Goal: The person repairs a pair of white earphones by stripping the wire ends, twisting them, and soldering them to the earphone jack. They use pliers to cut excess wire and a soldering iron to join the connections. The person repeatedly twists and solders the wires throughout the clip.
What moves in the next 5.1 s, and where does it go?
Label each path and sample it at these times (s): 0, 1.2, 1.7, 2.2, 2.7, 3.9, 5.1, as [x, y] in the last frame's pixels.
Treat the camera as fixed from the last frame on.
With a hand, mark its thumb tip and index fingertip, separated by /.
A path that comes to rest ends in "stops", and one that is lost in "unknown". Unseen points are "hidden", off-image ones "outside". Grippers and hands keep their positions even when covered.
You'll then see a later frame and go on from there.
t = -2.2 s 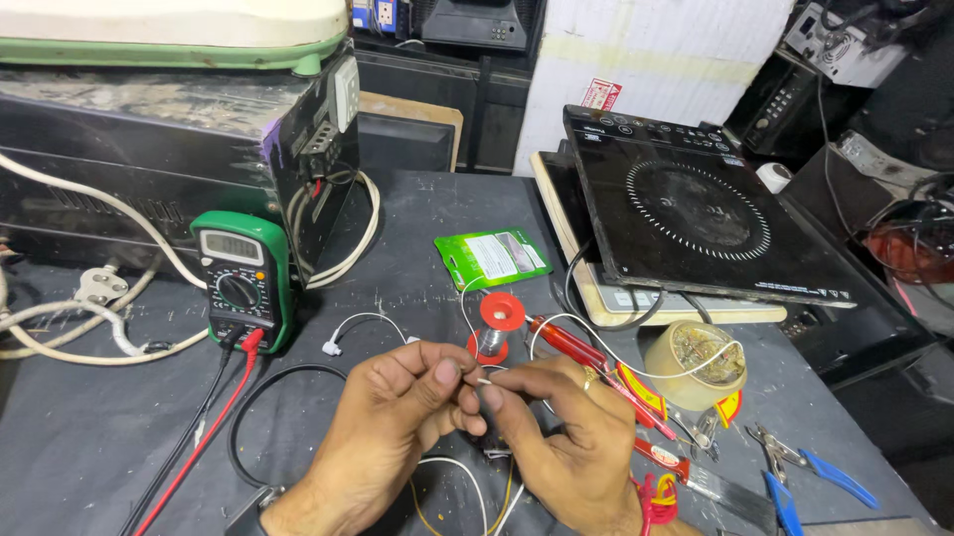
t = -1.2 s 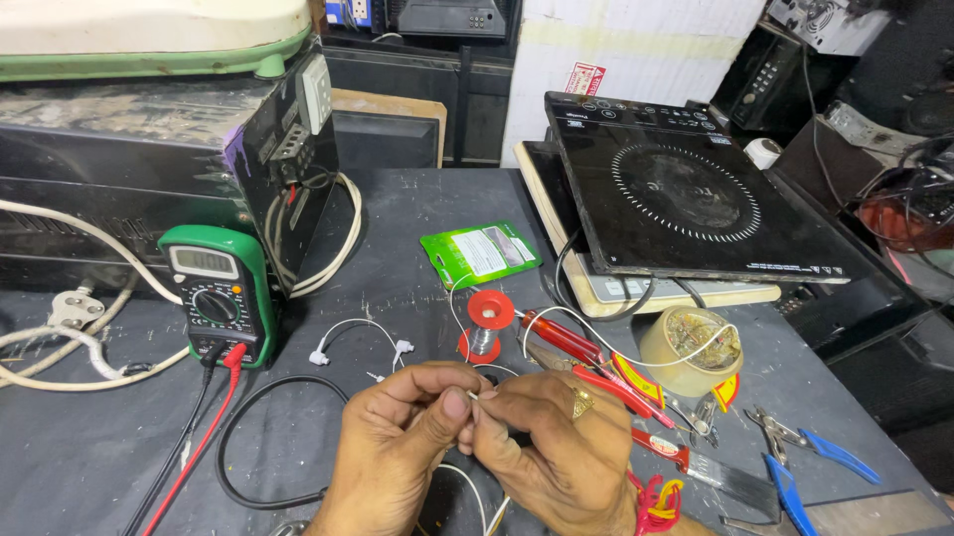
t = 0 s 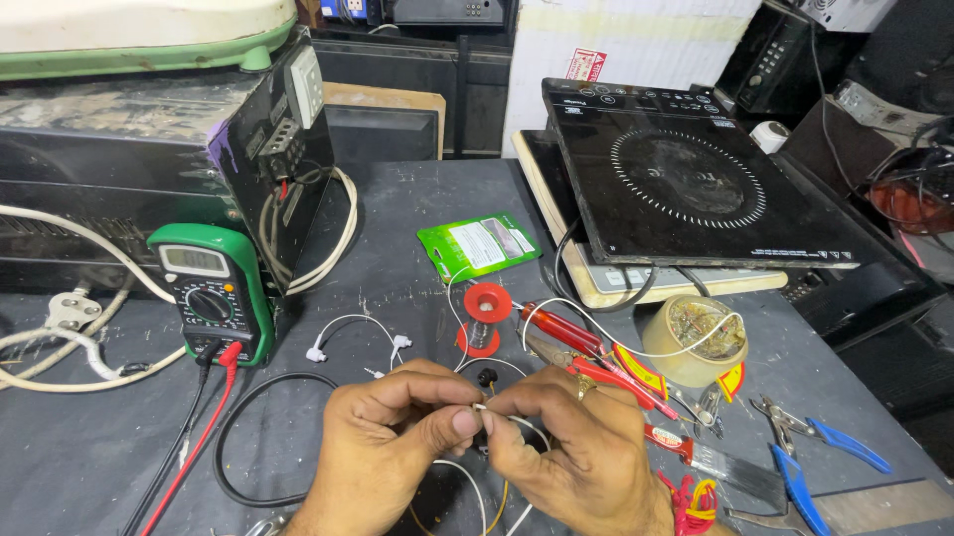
white earphone cable: [532, 427] [528, 500] [534, 491] [532, 505] [535, 510] [526, 493] [520, 520]
left hand: [471, 416]/[475, 402] [474, 407]/[482, 381] [463, 408]/[474, 392] [472, 423]/[483, 411] [473, 428]/[486, 422] [457, 417]/[466, 391] [449, 442]/[435, 427]
right hand: [484, 413]/[502, 404] [494, 403]/[499, 395] [503, 400]/[514, 387] [492, 422]/[506, 402] [490, 431]/[498, 411] [498, 413]/[494, 397] [475, 438]/[477, 431]

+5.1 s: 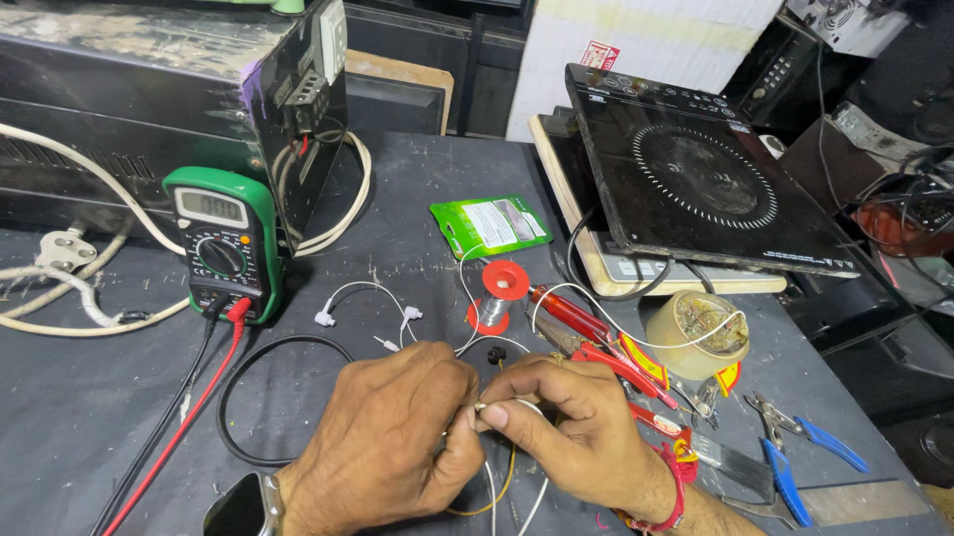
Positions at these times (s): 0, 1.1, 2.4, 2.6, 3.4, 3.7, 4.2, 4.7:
white earphone cable: [540, 491] [556, 497] [559, 499] [559, 504] [532, 458] [542, 459] [561, 436] [553, 421]
left hand: [472, 413]/[462, 396] [476, 450]/[477, 424] [484, 441]/[470, 428] [500, 438]/[472, 437] [446, 410]/[438, 400] [456, 413]/[449, 395] [467, 410]/[475, 374] [525, 387]/[519, 359]
right hand: [496, 411]/[496, 405] [510, 420]/[504, 419] [506, 413]/[500, 410] [513, 429]/[501, 422] [523, 411]/[502, 371] [524, 386]/[512, 361] [546, 369]/[531, 349] [569, 338]/[558, 322]

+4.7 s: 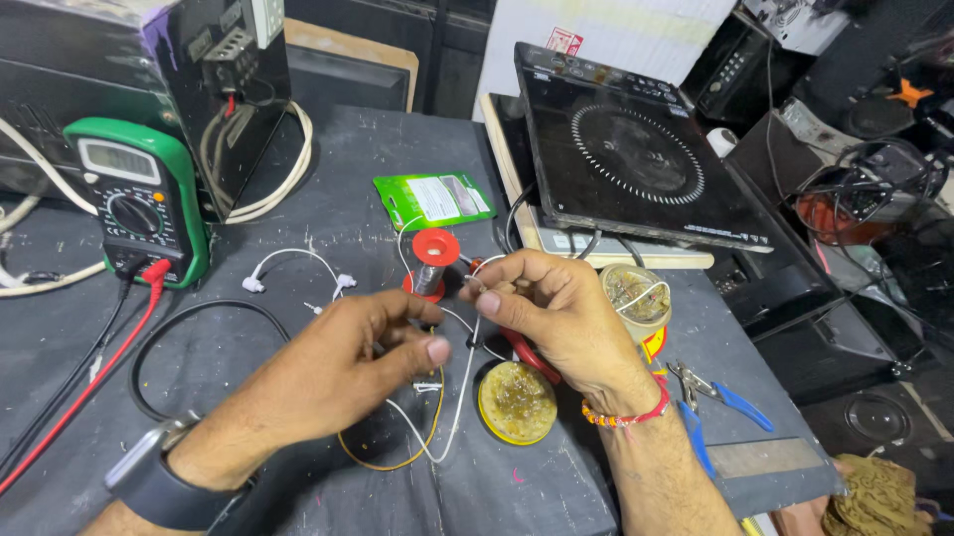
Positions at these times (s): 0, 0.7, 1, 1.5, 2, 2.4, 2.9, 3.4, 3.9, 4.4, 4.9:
white earphone cable: [465, 380] [443, 375] [419, 347] [419, 351] [440, 365] [444, 387] [452, 399] [457, 395] [463, 405] [467, 394] [466, 408]
left hand: [438, 346]/[439, 322] [427, 315]/[429, 286] [386, 306]/[385, 268] [378, 305]/[390, 273] [362, 285]/[389, 275] [392, 306]/[415, 298] [394, 312]/[413, 302] [395, 321]/[413, 300] [396, 339]/[413, 312] [399, 348]/[406, 294] [396, 345]/[385, 332]
right hand: [483, 299]/[475, 285] [437, 337]/[431, 300] [420, 370]/[423, 355] [424, 375]/[422, 365] [432, 394]/[446, 381] [430, 340]/[417, 345] [435, 351]/[418, 329] [445, 340]/[425, 326] [432, 344]/[424, 326] [442, 327]/[429, 331] [430, 346]/[424, 308]

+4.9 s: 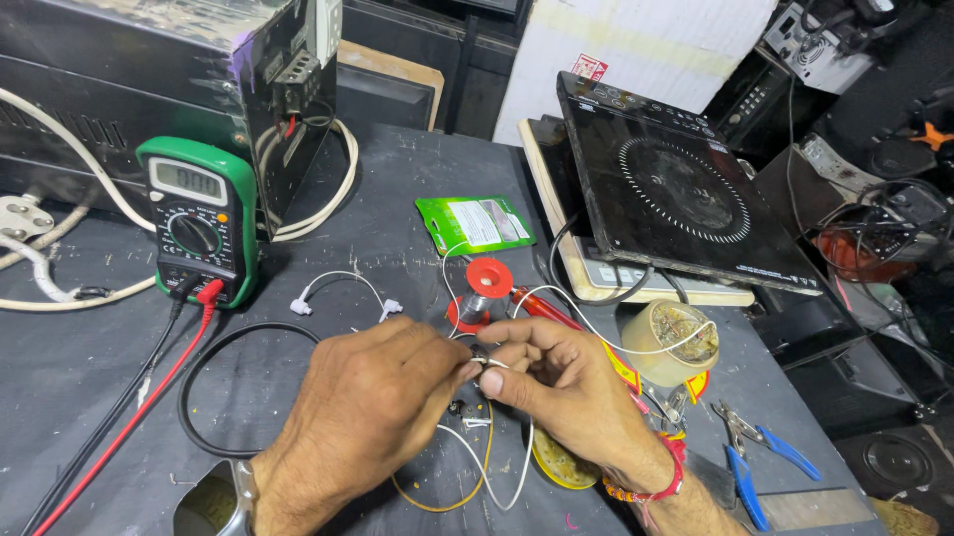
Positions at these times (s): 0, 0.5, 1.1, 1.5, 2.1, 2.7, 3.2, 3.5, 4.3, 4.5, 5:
white earphone cable: [529, 447] [524, 450] [537, 459] [538, 463] [523, 458] [449, 461] [466, 440] [454, 435] [464, 435] [465, 434] [462, 453]
red and yellow cutting pliers: [669, 406] [669, 406] [669, 406] [669, 406] [669, 406] [669, 406] [669, 406] [661, 377] [664, 530] [652, 506] [529, 490]
left hand: [462, 379]/[454, 365] [451, 370]/[445, 357] [454, 355]/[456, 339] [476, 373]/[485, 356] [463, 363]/[472, 354] [446, 346]/[472, 325] [456, 330]/[470, 326] [452, 328]/[470, 324] [458, 331]/[478, 317] [463, 336]/[482, 324] [473, 349]/[489, 347]
right hand: [488, 379]/[479, 339] [488, 381]/[483, 346] [503, 368]/[489, 362] [492, 377]/[479, 364] [476, 383]/[463, 365] [697, 378]/[703, 369] [659, 401]/[668, 388] [685, 383]/[704, 382] [736, 529]/[711, 488] [654, 496]/[674, 457] [577, 522]/[608, 518]

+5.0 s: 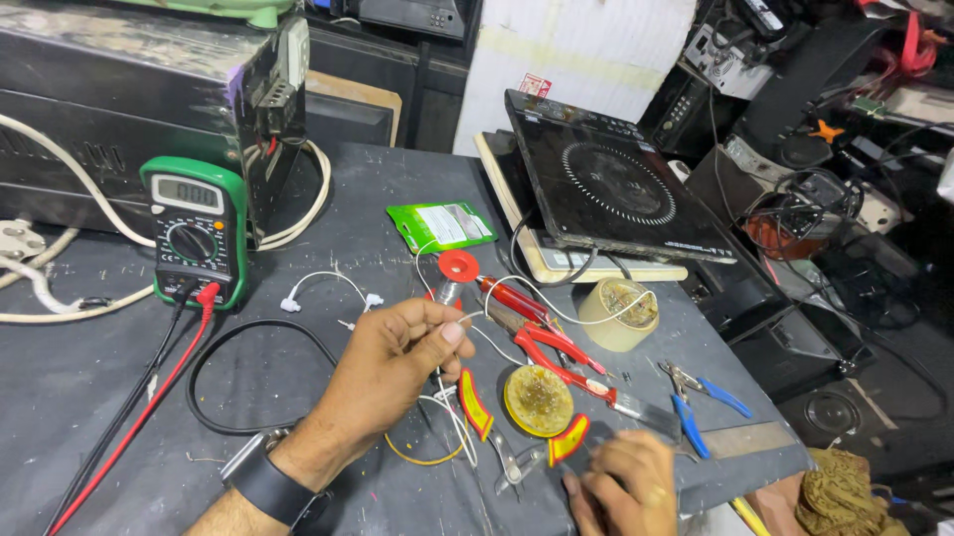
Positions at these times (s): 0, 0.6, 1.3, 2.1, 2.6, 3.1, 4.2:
white earphone cable: [455, 417] [457, 426] [456, 426] [453, 424] [455, 425] [469, 420] [463, 449]
red and yellow cutting pliers: [516, 454] [518, 460] [518, 467] [531, 400] [628, 371] [584, 438] [513, 401]
left hand: [458, 326]/[471, 325] [466, 337]/[478, 332] [467, 338]/[480, 331] [470, 343]/[482, 343] [460, 334]/[474, 335] [467, 329]/[478, 331] [482, 360]/[489, 348]
right hand: [560, 478]/[585, 467] outside/[547, 468] [551, 485]/[550, 455] [527, 428]/[561, 395] [652, 384]/[647, 363] [547, 450]/[566, 410] [496, 440]/[505, 365]

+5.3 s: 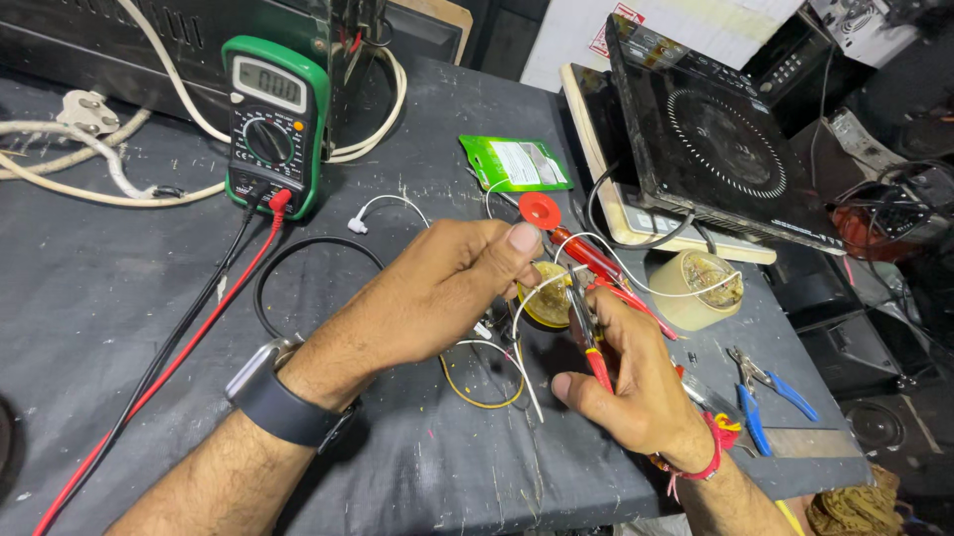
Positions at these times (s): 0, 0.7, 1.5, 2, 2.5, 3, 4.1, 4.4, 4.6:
white earphone cable: [517, 339] [508, 375] [512, 374] [510, 383] [530, 378] [510, 356] [544, 359] [550, 359] [540, 358]
red and yellow cutting pliers: [587, 333] [605, 338] [613, 341] [604, 344] [613, 344] [816, 340] [724, 327] [801, 326] [801, 326]
left hand: [531, 239]/[532, 289] [540, 288]/[543, 291] [543, 299]/[541, 288] [541, 302]/[538, 292] [545, 299]/[543, 292] [517, 249]/[509, 243] [532, 304]/[558, 273] [543, 290]/[551, 268] [533, 289]/[541, 261]
right hand: [564, 385]/[583, 347] [550, 382]/[574, 331] [554, 390]/[565, 334] [549, 388]/[570, 352] [552, 402]/[563, 358] [730, 388]/[747, 314] [658, 339]/[727, 307] [622, 310]/[617, 265] [538, 293]/[513, 245]

